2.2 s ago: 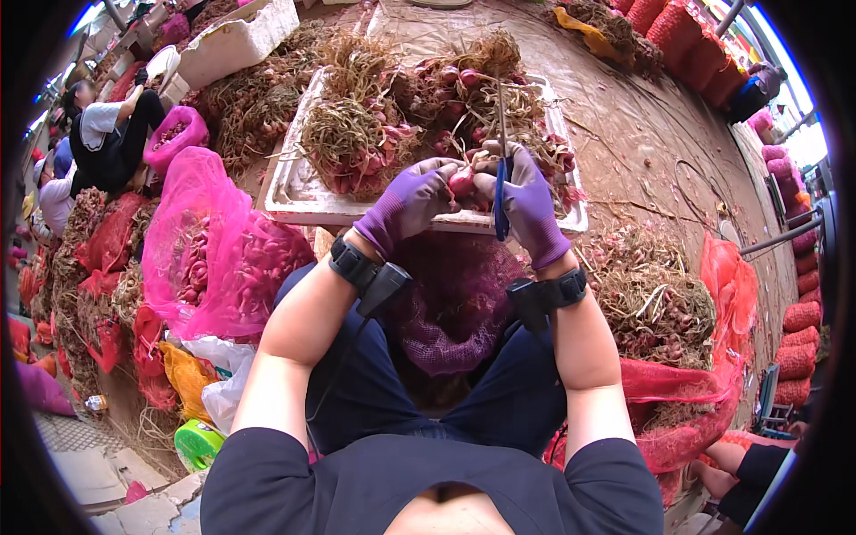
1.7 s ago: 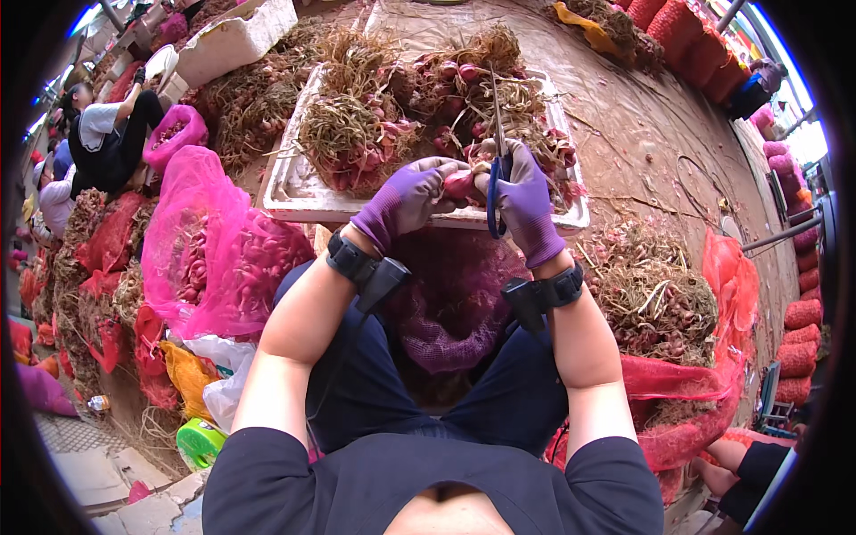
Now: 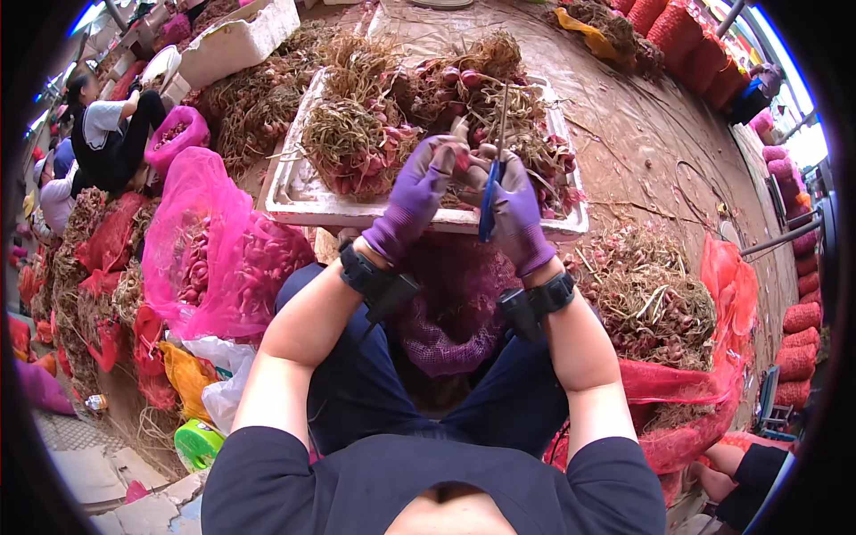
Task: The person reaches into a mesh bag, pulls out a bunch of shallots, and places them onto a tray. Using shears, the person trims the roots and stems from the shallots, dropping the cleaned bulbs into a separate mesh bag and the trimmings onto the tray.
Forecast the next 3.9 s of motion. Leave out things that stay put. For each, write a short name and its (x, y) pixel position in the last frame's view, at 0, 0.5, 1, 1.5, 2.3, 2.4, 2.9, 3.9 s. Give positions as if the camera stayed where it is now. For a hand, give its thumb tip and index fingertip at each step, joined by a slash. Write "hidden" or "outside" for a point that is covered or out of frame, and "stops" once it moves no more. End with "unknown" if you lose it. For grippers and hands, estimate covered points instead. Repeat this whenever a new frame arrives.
blue-handled shears: (496, 163) (512, 153) (496, 155) (504, 154) (512, 155) (503, 158) (518, 156) (506, 161)
single red shallot: (459, 159) (478, 170) (466, 176) (468, 179) (472, 184) (470, 194) (474, 174) (470, 189)
left hand: (454, 154)/(470, 154) (463, 163)/(479, 149) (458, 170)/(472, 161) (465, 180)/(477, 169) (453, 175)/(465, 164) (455, 177)/(468, 167) (477, 194)/(483, 175) (475, 206)/(485, 176)
right hand: (473, 164)/(481, 146) (492, 155)/(484, 144) (466, 173)/(489, 144) (475, 168)/(491, 150) (487, 166)/(485, 147) (480, 173)/(480, 149) (483, 166)/(503, 146) (485, 180)/(494, 153)

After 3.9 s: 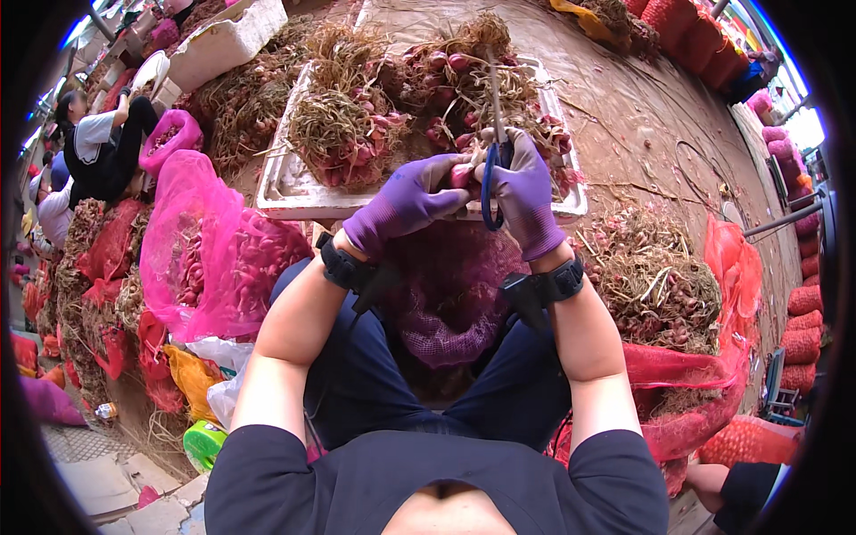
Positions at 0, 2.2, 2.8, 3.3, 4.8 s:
blue-handled shears: (499, 144) (516, 150) (486, 174) (496, 152) (487, 154)
single red shallot: (463, 175) (442, 150) (416, 145) (455, 161) (427, 157)
left hand: (468, 192)/(478, 162) (452, 141)/(460, 151) (400, 122)/(435, 138) (448, 145)/(474, 137) (443, 158)/(443, 146)
right hand: (477, 165)/(486, 137) (489, 146)/(501, 136) (460, 186)/(479, 166) (474, 144)/(458, 145) (460, 166)/(463, 143)

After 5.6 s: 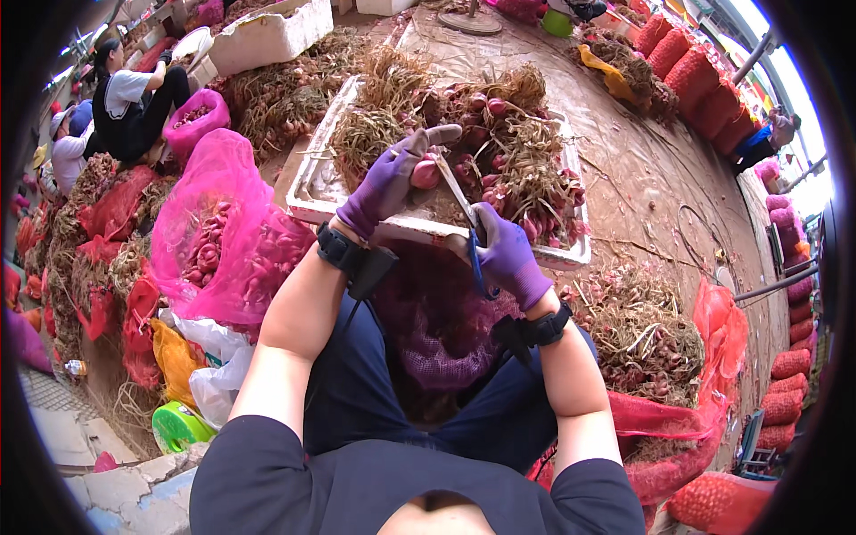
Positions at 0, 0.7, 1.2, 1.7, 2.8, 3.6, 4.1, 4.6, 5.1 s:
blue-handled shears: (472, 221) (533, 205) (515, 202) (535, 193) (560, 193) (544, 195) (506, 201) (452, 221) (436, 214)
single red shallot: (425, 174) (332, 175) hidden hidden hidden hidden hidden hidden hidden
shallot bunch with pale greenish stalks: (366, 143) (366, 143) (366, 143) (391, 152) (367, 136) stops
shallot bunch with golden stalks: (395, 82) (395, 82) (395, 82) (395, 82) (401, 92) (427, 139) (433, 132) stops
left hand: (425, 133)/(455, 134) (317, 148)/(333, 141) (258, 173)/(243, 155) (376, 131)/(351, 107) (384, 77)/(390, 59) (396, 109)/(397, 92) (441, 176)/(449, 142) (420, 139)/(412, 125) (422, 126)/(411, 125)
right hand: (448, 241)/(473, 222) (510, 196)/(506, 192) (495, 197)/(497, 193) (515, 185)/(515, 184) (547, 181)/(539, 183) (526, 185)/(524, 187) (486, 193)/(482, 196) (451, 206)/(425, 233) (443, 191)/(400, 226)

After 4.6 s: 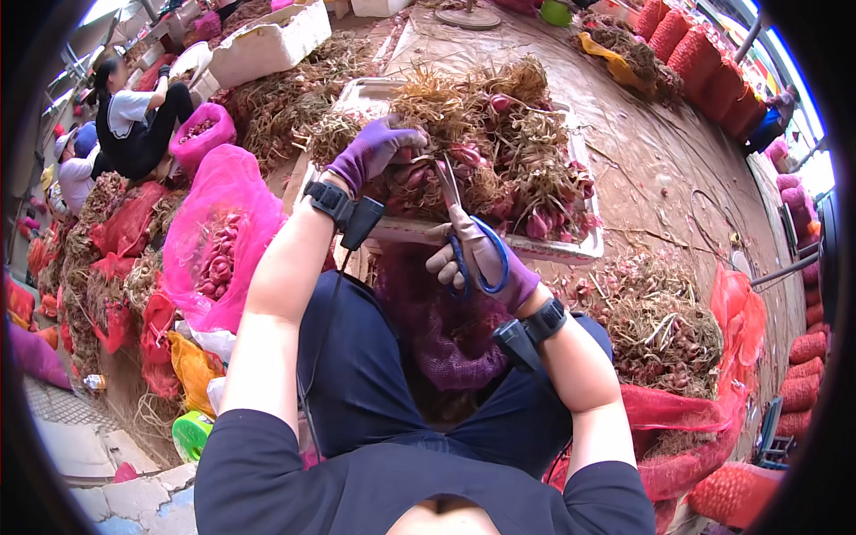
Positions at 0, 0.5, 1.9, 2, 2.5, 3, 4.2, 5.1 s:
blue-handled shears: (460, 221) (444, 214) (513, 163) (518, 163) (523, 164) (533, 167) (528, 166) (534, 172)
single red shallot: (405, 152) (406, 144) hidden hidden (491, 174) (497, 169) (502, 180) (503, 182)
left hand: (423, 139)/(415, 125) (424, 126)/(414, 126) (483, 194)/(495, 154) (484, 204)/(501, 159) (481, 191)/(495, 157) (493, 186)/(502, 166) (490, 190)/(493, 166) (498, 186)/(505, 172)
right hand: (458, 205)/(433, 234) (449, 190)/(409, 228) (496, 181)/(511, 159) (502, 183)/(514, 162) (502, 174)/(517, 164) (515, 181)/(527, 163) stops

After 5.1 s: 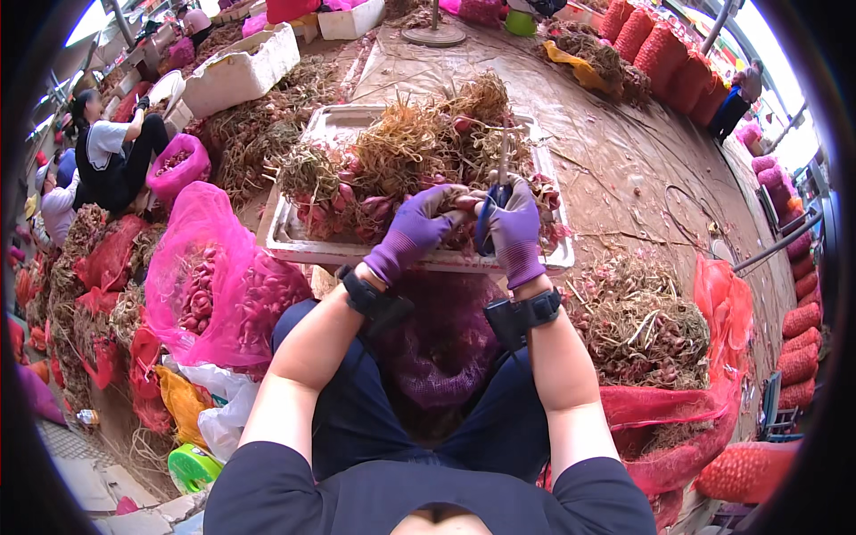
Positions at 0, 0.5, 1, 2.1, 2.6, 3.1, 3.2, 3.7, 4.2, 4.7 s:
blue-handled shears: (498, 190) (504, 185) (545, 188) (523, 180) (481, 186) (485, 189) (490, 185) (488, 191) (494, 196) (483, 188)
single red shallot: (467, 202) (462, 193) hidden (504, 177) (484, 188) (463, 201) (459, 194) (455, 201) (461, 198) (462, 191)
left hand: (462, 207)/(468, 193) (453, 194)/(467, 180) (497, 218)/(499, 185) (448, 181)/(452, 171) (463, 204)/(473, 182) (448, 186)/(454, 182) (445, 180)/(454, 177) (447, 184)/(451, 187) (455, 191)/(461, 190) (452, 192)/(456, 189)
right hand: (479, 203)/(491, 176) (483, 193)/(494, 174) (527, 201)/(523, 186) (498, 186)/(507, 174) (469, 208)/(476, 180) (465, 198)/(475, 177) (471, 197)/(476, 177) (469, 199)/(472, 184) (472, 198)/(474, 184) (459, 210)/(475, 178)

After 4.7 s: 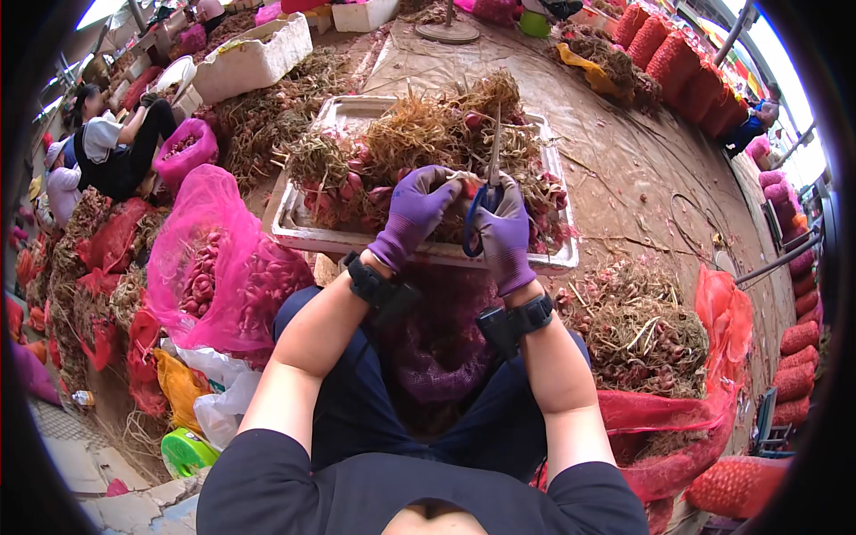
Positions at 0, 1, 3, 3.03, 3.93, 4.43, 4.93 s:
blue-handled shears: (491, 183) (500, 184) (518, 200) (519, 198) (524, 206) (442, 203) (448, 216)
single red shallot: (469, 186) (472, 192) (476, 194) (478, 192) hidden hidden (406, 154)
left hand: (460, 185)/(464, 183) (460, 190)/(470, 178) (472, 201)/(478, 196) (473, 200)/(478, 195) (488, 199)/(493, 187) (356, 135)/(365, 141) (409, 144)/(423, 145)
right hand: (465, 204)/(483, 174) (473, 195)/(493, 172) (490, 205)/(495, 190) (491, 201)/(498, 189) (502, 198)/(509, 182) (427, 223)/(443, 196) (424, 236)/(450, 219)

